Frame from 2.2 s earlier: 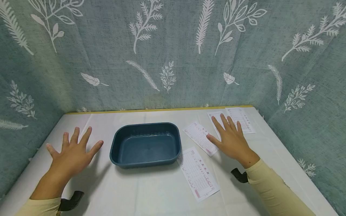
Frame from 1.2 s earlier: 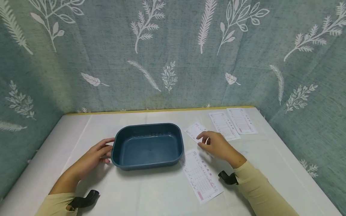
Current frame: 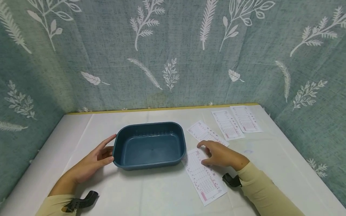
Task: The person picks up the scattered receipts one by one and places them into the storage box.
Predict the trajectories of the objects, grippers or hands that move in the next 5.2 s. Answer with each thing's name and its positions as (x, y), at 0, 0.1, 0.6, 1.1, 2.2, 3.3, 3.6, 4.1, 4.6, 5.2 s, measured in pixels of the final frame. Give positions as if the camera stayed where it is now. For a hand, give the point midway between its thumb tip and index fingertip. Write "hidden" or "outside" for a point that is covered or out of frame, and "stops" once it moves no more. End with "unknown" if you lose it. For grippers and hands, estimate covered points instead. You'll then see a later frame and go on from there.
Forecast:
white paper receipt with red print: (204, 176) (204, 176) (204, 176) (205, 177) (210, 163) (207, 144) (201, 144) (191, 142) (180, 140) (169, 142)
right hand: (195, 155) (195, 155) (196, 155) (198, 158) (207, 146) (208, 130) (204, 130) (193, 127) (182, 126) (169, 127)

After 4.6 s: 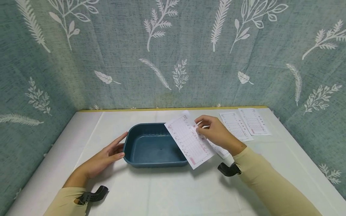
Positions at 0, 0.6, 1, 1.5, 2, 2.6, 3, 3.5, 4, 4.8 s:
white paper receipt with red print: (190, 139) (179, 141) (174, 142) (168, 143) (164, 146) (164, 149) stops
right hand: (191, 126) (179, 127) (172, 129) (165, 131) (160, 134) (159, 139) (159, 141) (158, 142) (161, 128) (184, 134)

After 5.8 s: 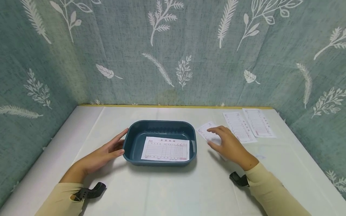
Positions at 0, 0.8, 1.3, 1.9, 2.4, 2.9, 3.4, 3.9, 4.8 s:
white paper receipt with red print: (213, 136) (213, 136) (213, 136) (218, 140) (218, 140) (217, 139) (217, 139) (218, 144) (217, 143)
right hand: (203, 137) (212, 135) (213, 137) (213, 139) (213, 139) (213, 137) (213, 136) stops

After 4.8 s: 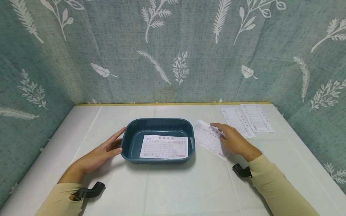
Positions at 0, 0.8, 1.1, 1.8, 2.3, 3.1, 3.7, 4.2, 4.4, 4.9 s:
white paper receipt with red print: (213, 139) (212, 137) (212, 136) (212, 134) (211, 132) (211, 129) (210, 126) (209, 127) (207, 127) (203, 130)
right hand: (210, 130) (211, 127) (211, 126) (212, 124) (213, 121) (215, 118) (216, 117) (214, 118) (214, 118) (210, 120)

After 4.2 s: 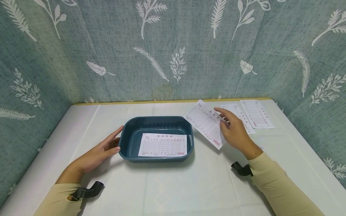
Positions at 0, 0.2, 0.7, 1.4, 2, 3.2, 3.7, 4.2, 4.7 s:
white paper receipt with red print: (207, 124) (206, 124) (202, 127) (196, 130) (190, 130) (177, 134) (170, 133) (163, 135) (159, 136)
right hand: (213, 115) (212, 115) (209, 118) (203, 121) (198, 127) (183, 124) (176, 123) (169, 125) (164, 125)

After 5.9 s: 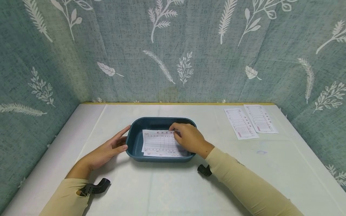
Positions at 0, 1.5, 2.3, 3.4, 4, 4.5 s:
right hand: (167, 132) (167, 138) (167, 140) stops

